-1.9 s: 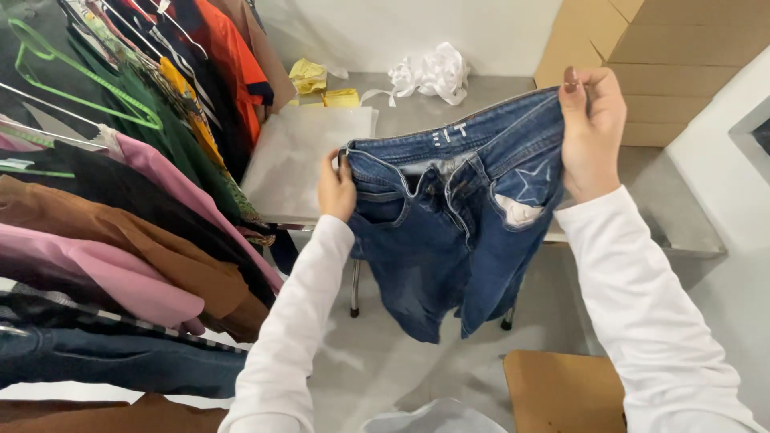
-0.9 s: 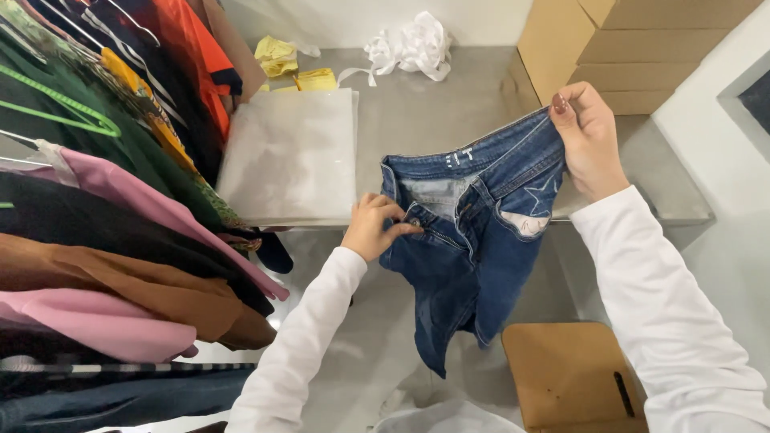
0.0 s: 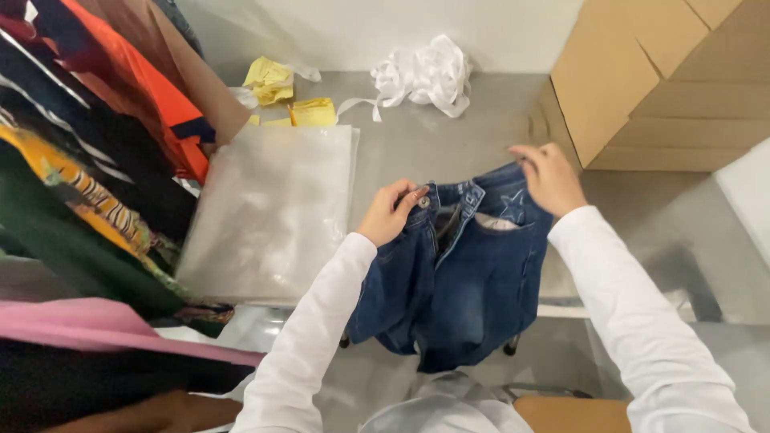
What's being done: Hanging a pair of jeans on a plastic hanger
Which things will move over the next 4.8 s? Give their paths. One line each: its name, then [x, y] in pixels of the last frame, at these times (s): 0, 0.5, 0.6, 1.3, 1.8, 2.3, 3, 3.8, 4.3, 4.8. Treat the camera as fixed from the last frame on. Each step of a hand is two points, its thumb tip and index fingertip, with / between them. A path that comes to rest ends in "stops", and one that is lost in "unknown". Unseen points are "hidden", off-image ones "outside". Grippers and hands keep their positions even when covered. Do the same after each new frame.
left hand: [415, 193]/[420, 200] [405, 182]/[412, 188] [399, 184]/[406, 190] [420, 200]/[426, 207] [438, 209]/[445, 215] [455, 225]/[432, 211] [425, 208]/[430, 211] [423, 206]/[428, 215] [426, 209]/[435, 216] [423, 210]/[436, 211]
right hand: [525, 164]/[511, 149] [461, 209]/[451, 204] [461, 204]/[453, 201] [444, 201]/[442, 204] [438, 209]/[433, 196] [437, 212]/[439, 203] [432, 210]/[424, 207] [431, 200]/[438, 207] stops

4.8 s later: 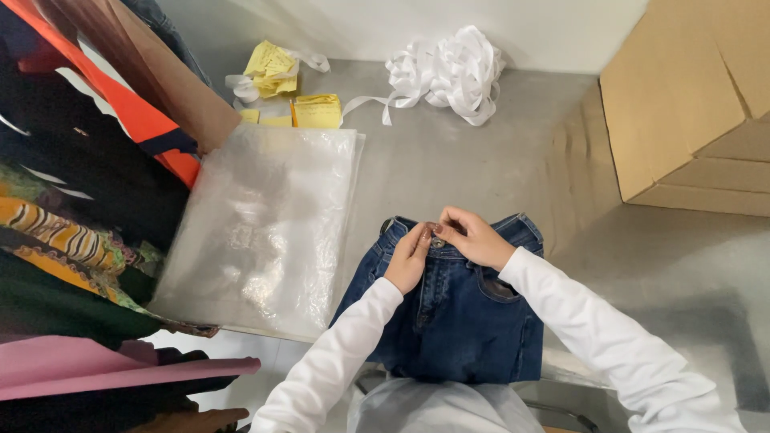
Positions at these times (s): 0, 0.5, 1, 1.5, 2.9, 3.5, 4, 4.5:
blue denim jeans: [452, 307] [452, 304] [451, 304] [450, 303] [465, 366] outside outside outside
left hand: [427, 231]/[442, 232] [423, 238]/[435, 241] [443, 251]/[433, 240] [432, 246]/[422, 248] [360, 344]/[323, 334] outside outside outside
right hand: [433, 226]/[442, 235] [430, 222]/[437, 235] [425, 228]/[437, 240] [431, 234]/[440, 239] [623, 287]/[624, 286] [550, 320]/[560, 314] [397, 314]/[390, 290] [168, 252]/[169, 233]

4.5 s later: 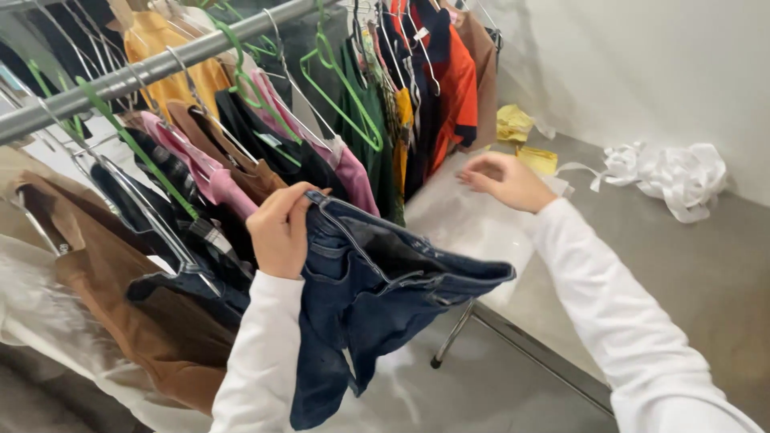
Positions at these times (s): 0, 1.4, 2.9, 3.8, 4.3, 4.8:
blue denim jeans: [373, 289] [423, 346] [457, 375] [476, 411] [485, 407] [506, 426]
green plastic hanger: [342, 90] [587, 249] [709, 378] [695, 371] [706, 382] [715, 386]
left hand: [303, 189]/[316, 188] [413, 207]/[387, 200] [454, 258]/[472, 257] [472, 265]/[492, 267] [495, 259]/[512, 257] [506, 244]/[516, 237]
right hand: [464, 177]/[461, 170] [705, 359]/[669, 335] outside outside outside outside

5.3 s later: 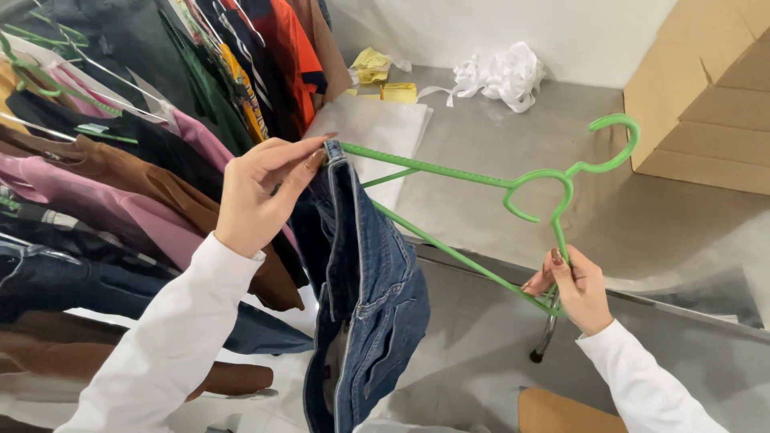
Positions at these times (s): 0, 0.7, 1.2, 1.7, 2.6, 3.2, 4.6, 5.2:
blue denim jeans: [363, 295] [377, 286] [359, 298] [344, 287] [362, 287] [352, 293] [356, 249] [334, 209]
green plastic hanger: [499, 204] [533, 201] [520, 203] [487, 207] [471, 226] [471, 206] [468, 146] [407, 114]
left hand: [322, 156]/[324, 139] [335, 181]/[338, 147] [331, 204]/[337, 175] [318, 170]/[324, 140] [338, 138]/[336, 120] [317, 147]/[313, 176] [297, 99]/[307, 106] [255, 75]/[261, 89]
right hand: [553, 252]/[540, 270] [602, 242]/[596, 249] [609, 249]/[597, 252] [538, 262]/[535, 282] [500, 287]/[488, 305] [521, 262]/[517, 282] [522, 183]/[564, 155] [405, 263]/[401, 220]

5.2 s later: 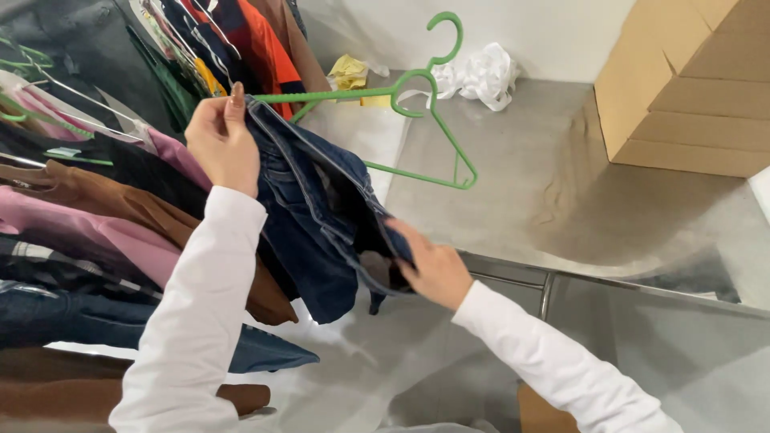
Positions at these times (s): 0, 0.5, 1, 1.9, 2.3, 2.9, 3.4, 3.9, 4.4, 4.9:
blue denim jeans: [325, 216] [339, 231] [349, 244] [366, 245] [369, 245] [358, 253] [354, 262] [357, 261] [348, 273] [362, 283]
green plastic hanger: [391, 118] [390, 116] [388, 123] [389, 134] [387, 130] [363, 125] [353, 127] [343, 141] [320, 145] [329, 152]
left hand: [236, 87]/[242, 100] [201, 78]/[215, 98] [178, 89]/[196, 119] [205, 166]/[223, 179] [203, 187]/[222, 195] [183, 185]/[190, 184] [170, 190]/[182, 193] [157, 206]/[177, 211] [140, 188]/[165, 196] [181, 184]/[204, 192]
right hand: [399, 266]/[393, 223] [461, 227]/[498, 246] [494, 242]/[501, 235] [503, 177]/[502, 172] [512, 179]/[523, 156] [525, 180]/[524, 153] [526, 181]/[522, 161] [522, 192]/[511, 171] [516, 224]/[512, 209] [504, 216]/[508, 225]

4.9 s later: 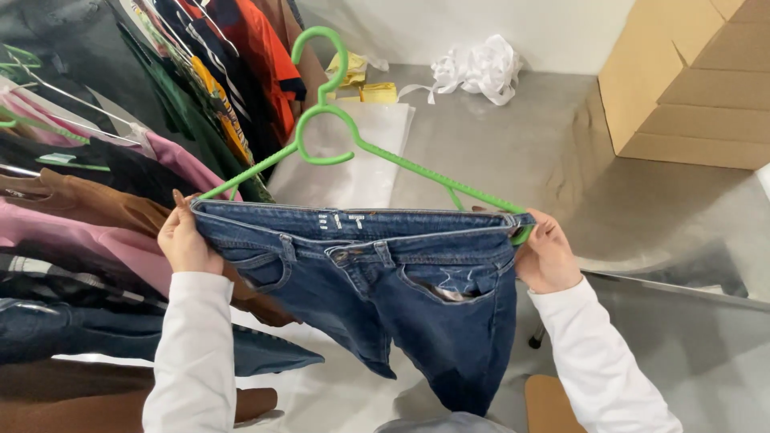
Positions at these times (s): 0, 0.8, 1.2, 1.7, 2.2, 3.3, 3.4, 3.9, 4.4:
blue denim jeans: [367, 289] [391, 278] [394, 278] [415, 262] [429, 263] [437, 292] [437, 291] [424, 275] [390, 288]
green plastic hanger: [331, 154] [351, 162] [352, 159] [406, 139] [447, 146] [473, 166] [473, 167] [440, 157] [383, 166]
left hand: [176, 190]/[201, 197] [220, 203]/[234, 208] [222, 200]/[237, 206] [254, 196]/[263, 187] [281, 212]/[305, 207] [312, 225]/[328, 247] [315, 228]/[326, 251] [298, 211]/[304, 202] [263, 167]/[269, 190]
right hand: [513, 218]/[517, 227] [532, 205]/[511, 202] [533, 193]/[514, 193] [572, 157]/[573, 157] [602, 154]/[592, 168] [597, 179]/[589, 191] [598, 180]/[580, 194] [596, 176]/[585, 185] [527, 238]/[460, 208]

